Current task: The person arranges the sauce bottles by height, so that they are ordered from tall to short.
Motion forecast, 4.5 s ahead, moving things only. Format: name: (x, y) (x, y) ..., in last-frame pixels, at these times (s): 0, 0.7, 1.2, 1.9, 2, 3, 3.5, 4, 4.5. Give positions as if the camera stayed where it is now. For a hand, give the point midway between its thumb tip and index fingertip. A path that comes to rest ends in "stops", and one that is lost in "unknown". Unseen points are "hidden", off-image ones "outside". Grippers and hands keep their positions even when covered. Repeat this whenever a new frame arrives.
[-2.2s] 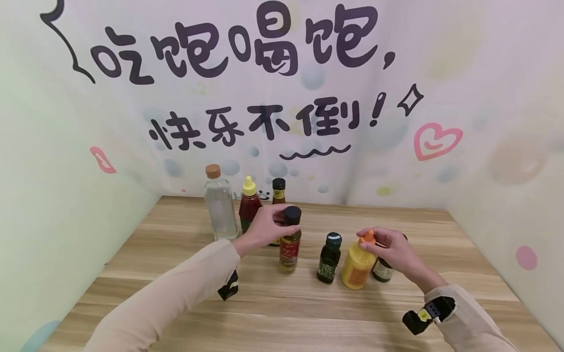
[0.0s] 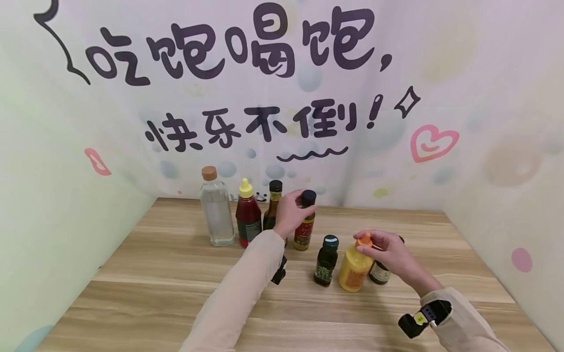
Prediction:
yellow squeeze bottle with orange cap: (357, 264) (356, 264) (356, 264) (356, 264) (356, 264) (356, 264) (360, 258) (358, 245) (352, 232)
right hand: (355, 243) (355, 243) (355, 243) (356, 245) (356, 244) (356, 245) (359, 239) (357, 225) (351, 212)

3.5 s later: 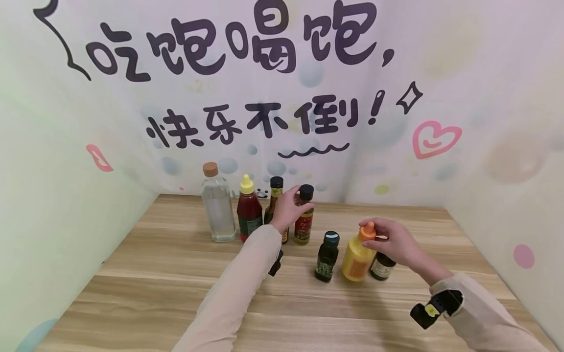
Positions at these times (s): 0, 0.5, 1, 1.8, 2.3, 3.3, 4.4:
yellow squeeze bottle with orange cap: (360, 254) (359, 242) (353, 229) (335, 222) (328, 222) stops
right hand: (360, 235) (358, 221) (352, 209) (333, 202) (326, 203) stops

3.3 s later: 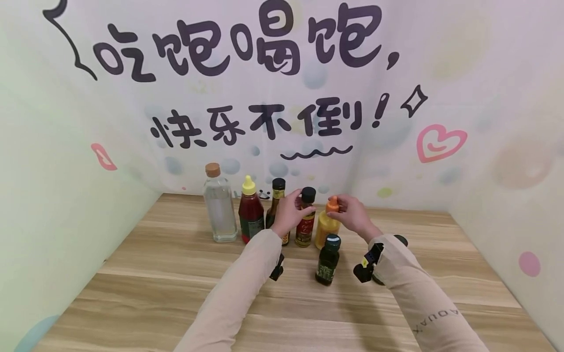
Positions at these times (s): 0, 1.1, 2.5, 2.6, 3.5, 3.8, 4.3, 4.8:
left hand: (311, 199) (309, 199) (303, 209) (301, 209) (336, 236) (343, 239) (343, 242) (340, 245)
right hand: (327, 206) (327, 209) (340, 201) (345, 200) (382, 221) (388, 228) (387, 239) (388, 242)

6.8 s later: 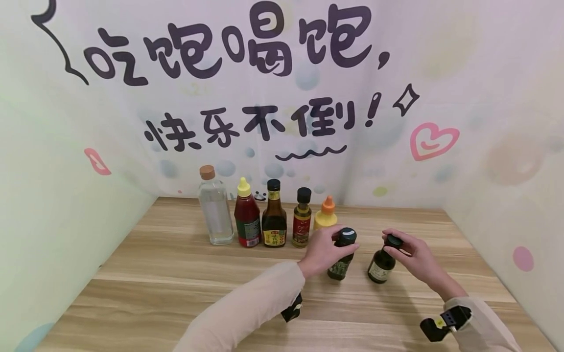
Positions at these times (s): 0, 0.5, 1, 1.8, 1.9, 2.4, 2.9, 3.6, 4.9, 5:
small dark green bottle with blue-marked cap: (342, 255) (346, 248) (347, 238) (345, 231) (345, 231) (351, 230) stops
left hand: (355, 237) (358, 230) (359, 222) (358, 214) (357, 214) (362, 214) (363, 217) (360, 215) stops

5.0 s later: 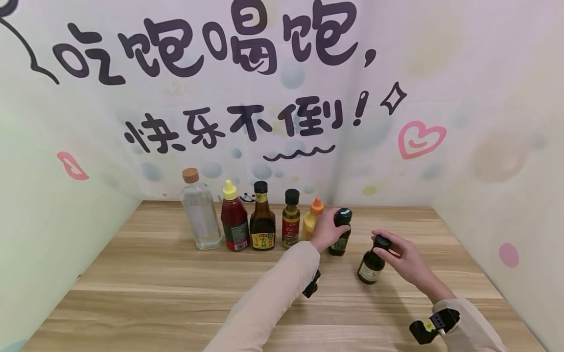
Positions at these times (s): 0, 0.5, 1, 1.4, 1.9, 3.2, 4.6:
short dark bottle with white label: (374, 260) (374, 260) (375, 261) (375, 262) (380, 248) (364, 234) (360, 234)
right hand: (372, 241) (372, 241) (373, 243) (374, 243) (377, 229) (362, 215) (358, 216)

